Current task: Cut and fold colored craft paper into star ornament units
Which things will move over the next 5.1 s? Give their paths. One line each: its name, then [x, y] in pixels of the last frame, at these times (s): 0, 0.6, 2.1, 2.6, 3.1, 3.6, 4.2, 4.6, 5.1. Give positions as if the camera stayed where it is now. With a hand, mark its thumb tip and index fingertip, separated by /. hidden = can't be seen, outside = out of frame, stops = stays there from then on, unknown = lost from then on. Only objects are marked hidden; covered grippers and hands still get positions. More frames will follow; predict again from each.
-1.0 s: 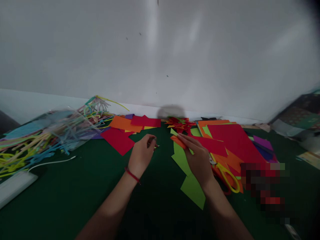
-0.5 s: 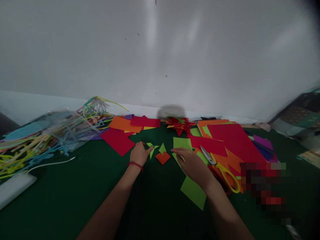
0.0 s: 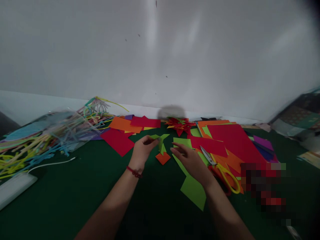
orange and green folded paper assembly: [162, 156] [162, 156] [165, 141] [168, 142] [169, 141] [169, 141] [170, 142] [171, 143] [172, 144]
green folded paper unit: [159, 139] [169, 146] [190, 138] [185, 140] [186, 141] [186, 142] [185, 142] [183, 143] [182, 146]
left hand: [159, 140]/[157, 142] [169, 146]/[166, 148] [161, 141]/[160, 139] [164, 142]/[162, 141] [163, 143]/[162, 141] [164, 142]/[162, 141] [164, 143]/[163, 142] [166, 143]/[165, 143] [167, 145]/[166, 146]
right hand: [174, 150]/[171, 143] [172, 151]/[169, 148] [193, 138]/[191, 141] [184, 145]/[187, 145] [182, 146]/[187, 144] [184, 146]/[183, 146] [183, 147]/[184, 149] [187, 143]/[183, 154] [184, 145]/[183, 157]

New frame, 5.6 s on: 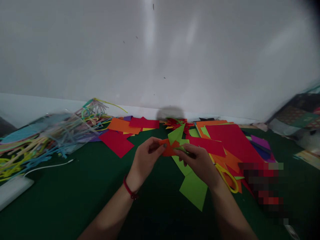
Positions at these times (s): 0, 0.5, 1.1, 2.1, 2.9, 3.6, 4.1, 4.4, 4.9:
orange and green folded paper assembly: [171, 144] [161, 145] [166, 149] [166, 149] [168, 152] [169, 154] [169, 154] [167, 151] [167, 151]
green folded paper unit: [182, 148] [171, 145] [176, 154] [175, 154] hidden hidden hidden [175, 156] [175, 153]
left hand: [165, 143]/[165, 143] [164, 144]/[161, 137] [168, 152]/[167, 148] [170, 156]/[169, 151] [170, 158]/[171, 154] [171, 160]/[172, 155] [172, 163]/[173, 158] [170, 157]/[171, 151] [169, 157]/[170, 151]
right hand: [178, 151]/[178, 157] [178, 152]/[168, 145] [179, 162]/[177, 160] [178, 153]/[175, 152] [179, 154]/[178, 153] [178, 158]/[176, 157] [176, 157]/[184, 157] [174, 155]/[178, 152] [179, 151]/[178, 151]

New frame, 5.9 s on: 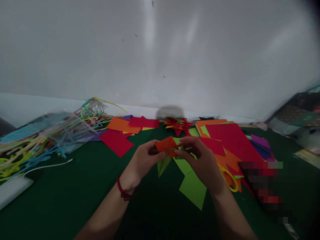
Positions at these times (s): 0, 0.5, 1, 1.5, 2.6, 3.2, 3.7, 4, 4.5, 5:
left hand: [168, 152]/[167, 148] [166, 149]/[165, 146] [164, 146]/[164, 147] [165, 147]/[164, 150] [165, 148]/[164, 151] stops
right hand: [179, 150]/[180, 143] [180, 147]/[184, 148] [180, 147]/[183, 148] [177, 149]/[175, 149] [174, 150]/[173, 151] [175, 151]/[174, 152] [173, 151]/[173, 152] [174, 153]/[173, 155] [175, 151]/[176, 151] [174, 151]/[175, 154]

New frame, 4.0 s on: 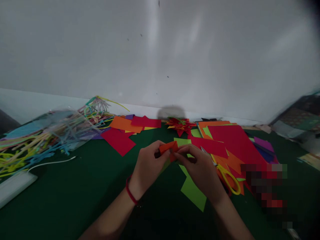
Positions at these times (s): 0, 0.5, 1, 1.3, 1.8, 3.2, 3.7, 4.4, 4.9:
orange and green folded paper assembly: [169, 149] [168, 148] [170, 148] [168, 149] [169, 149] [163, 144] [165, 144] stops
left hand: [169, 151]/[170, 152] [169, 149]/[169, 152] [171, 150]/[170, 152] [170, 149]/[169, 152] [171, 150]/[171, 152] [169, 146]/[167, 141] [171, 148]/[167, 144] [169, 145]/[166, 149] [169, 146]/[166, 151]

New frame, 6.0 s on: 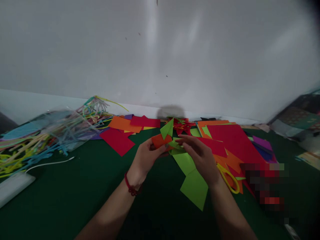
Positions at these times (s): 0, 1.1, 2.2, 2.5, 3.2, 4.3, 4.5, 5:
orange and green folded paper assembly: [162, 138] [168, 139] [169, 153] [168, 159] [165, 158] [171, 164] [171, 163] [174, 162]
green folded paper unit: [175, 145] [174, 150] [167, 167] [167, 171] [166, 171] [163, 166] [163, 166] [166, 167]
left hand: [168, 145]/[167, 139] [172, 147]/[170, 142] [170, 162]/[168, 159] [169, 167]/[168, 163] [169, 165]/[169, 162] [171, 168]/[170, 167] [170, 168]/[170, 166] [168, 164]/[168, 164]
right hand: [184, 146]/[178, 139] [178, 148]/[177, 151] [174, 159]/[172, 158] [173, 164]/[172, 165] [173, 163]/[171, 164] [175, 166]/[174, 168] [175, 166]/[175, 168] [176, 164]/[176, 165]

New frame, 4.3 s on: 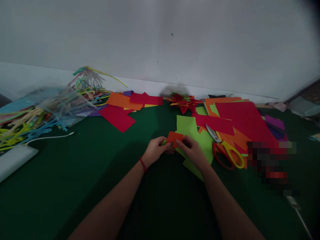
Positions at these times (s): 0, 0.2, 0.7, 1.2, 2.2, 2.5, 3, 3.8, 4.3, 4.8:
orange and green folded paper assembly: [174, 139] [174, 139] [178, 138] [175, 138] [179, 142] [180, 143] [179, 144] stops
left hand: [174, 144]/[173, 143] [173, 143]/[172, 142] [171, 140]/[171, 140] [169, 141]/[169, 142] [173, 142]/[172, 136] [174, 145]/[173, 139] [175, 146]/[173, 139] [174, 146]/[172, 139] [172, 143]/[172, 138] [168, 138]/[170, 140]

